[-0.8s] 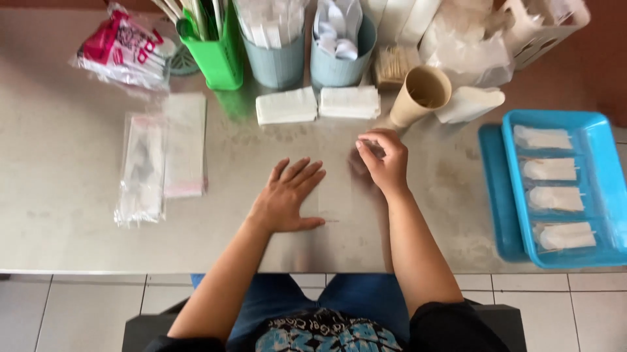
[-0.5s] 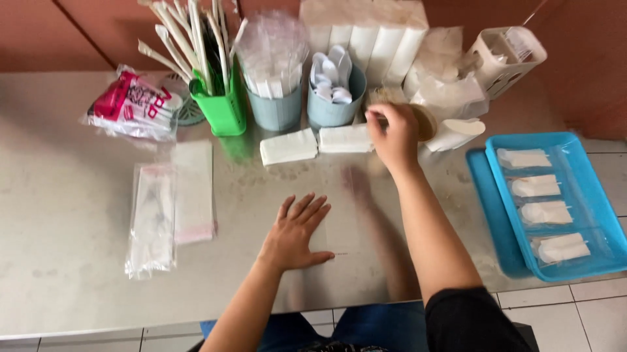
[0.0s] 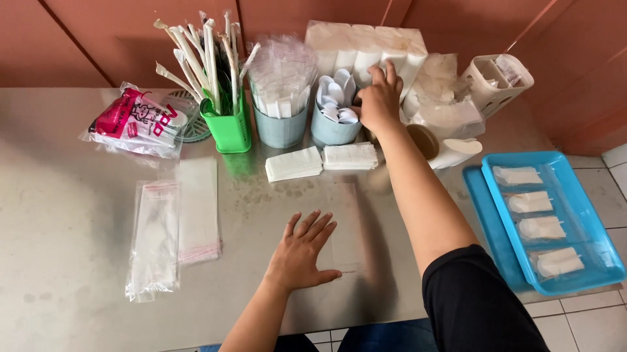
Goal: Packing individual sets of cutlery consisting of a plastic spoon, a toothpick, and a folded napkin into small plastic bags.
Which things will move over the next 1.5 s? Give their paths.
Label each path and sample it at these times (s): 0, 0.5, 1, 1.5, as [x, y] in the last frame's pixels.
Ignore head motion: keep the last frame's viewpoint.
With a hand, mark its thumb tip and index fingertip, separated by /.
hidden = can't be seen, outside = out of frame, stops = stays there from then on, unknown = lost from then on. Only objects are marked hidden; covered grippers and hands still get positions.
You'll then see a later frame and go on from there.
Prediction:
white plastic spoon: hidden hidden [351, 91] [416, 61]
right hand: [357, 106]/[358, 105] [354, 105]/[353, 106] [356, 104]/[354, 104] [406, 75]/[413, 77]

